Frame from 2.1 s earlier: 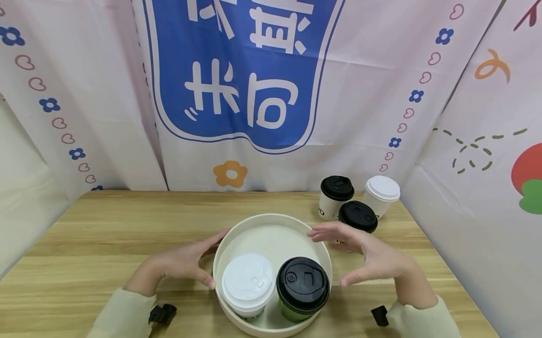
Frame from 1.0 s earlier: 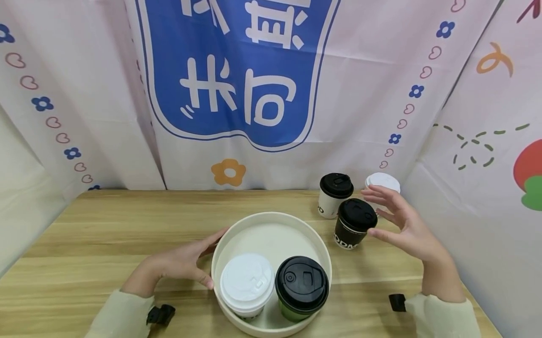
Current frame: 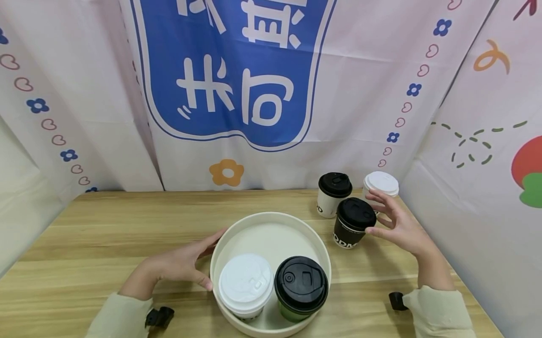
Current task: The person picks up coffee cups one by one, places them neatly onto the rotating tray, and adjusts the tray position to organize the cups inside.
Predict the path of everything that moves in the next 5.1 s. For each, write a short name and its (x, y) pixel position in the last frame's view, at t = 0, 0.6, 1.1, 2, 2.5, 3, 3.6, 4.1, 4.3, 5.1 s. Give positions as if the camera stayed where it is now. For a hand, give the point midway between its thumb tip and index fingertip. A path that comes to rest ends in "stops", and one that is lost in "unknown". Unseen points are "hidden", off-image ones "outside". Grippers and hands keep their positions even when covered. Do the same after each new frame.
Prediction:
right hand: (359, 208) (351, 213) stops

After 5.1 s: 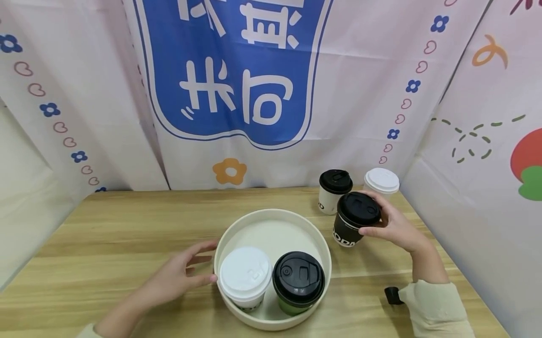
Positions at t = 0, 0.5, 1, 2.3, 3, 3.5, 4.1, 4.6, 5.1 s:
white coffee cup with white lid: (246, 278) (246, 278) (245, 278) (238, 269) (235, 264) (235, 261) stops
green coffee cup with black lid: (297, 283) (297, 283) (297, 282) (286, 287) (278, 288) (274, 288) (274, 288) (273, 288) (269, 288)
left hand: (212, 257) (211, 272) (214, 276) (213, 261) (213, 253) (212, 251) (208, 273) (218, 284) (217, 280)

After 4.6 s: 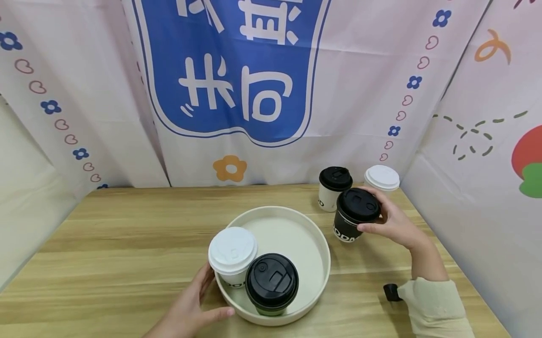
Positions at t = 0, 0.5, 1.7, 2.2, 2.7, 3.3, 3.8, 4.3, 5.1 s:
black coffee cup with black lid: (356, 216) (356, 215) (357, 215) (356, 215) (356, 215) (350, 218) (346, 218) (343, 215) (323, 229)
white coffee cup with white lid: (234, 257) (232, 254) (232, 243) (233, 238) stops
green coffee cup with black lid: (272, 284) (268, 284) (256, 282) (251, 279) stops
left hand: (217, 280) (216, 276) (216, 263) (215, 257) stops
right hand: (349, 206) (351, 206) (352, 205) (351, 206) (350, 206) (344, 209) (340, 210) (338, 210) (320, 224)

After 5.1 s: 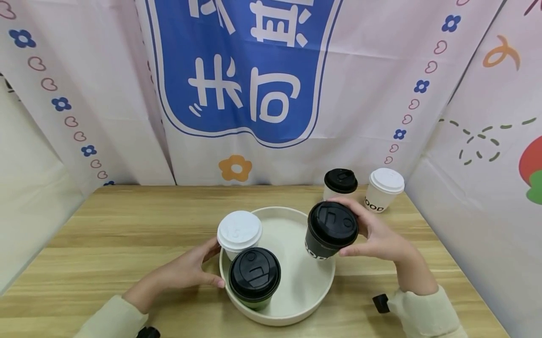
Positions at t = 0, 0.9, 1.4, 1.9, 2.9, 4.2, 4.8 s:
black coffee cup with black lid: (329, 231) (314, 255) (310, 265) (308, 270) (307, 274) stops
right hand: (326, 226) (309, 249) (305, 259) (303, 266) (302, 270) (332, 245) (364, 221)

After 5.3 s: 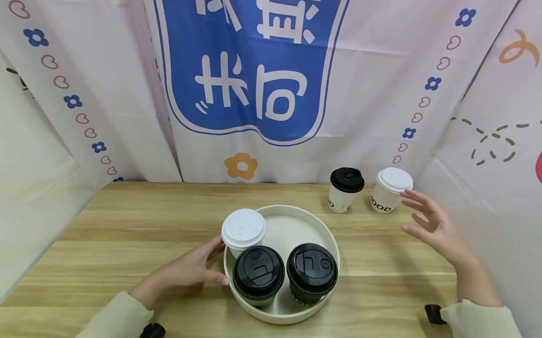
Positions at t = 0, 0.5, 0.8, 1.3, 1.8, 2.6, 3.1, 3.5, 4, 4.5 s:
white MOOD coffee cup with white lid: (391, 190) (391, 190) (391, 190) (391, 190) (391, 190) (387, 190) (390, 191) (395, 191) (393, 197) (381, 207)
right hand: (396, 208) (399, 196) (401, 191) (400, 188) (395, 187) (388, 184) (389, 185) (392, 185) (389, 192) (378, 202)

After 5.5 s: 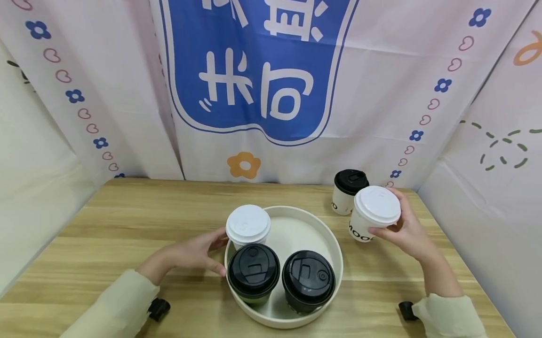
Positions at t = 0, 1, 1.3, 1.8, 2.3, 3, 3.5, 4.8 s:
black coffee cup with black lid: (308, 281) (307, 281) (307, 281) (307, 281) (306, 281) (300, 282) (296, 284) (282, 284)
white coffee cup with white lid: (248, 228) (249, 227) (249, 227) (249, 227) (250, 226) (253, 223) (254, 221) (262, 216)
green coffee cup with black lid: (254, 273) (253, 273) (253, 273) (253, 273) (252, 271) (248, 267) (247, 264) (243, 254)
left hand: (227, 246) (217, 254) (218, 263) (222, 276) (227, 276) (227, 273) (227, 268) (224, 260)

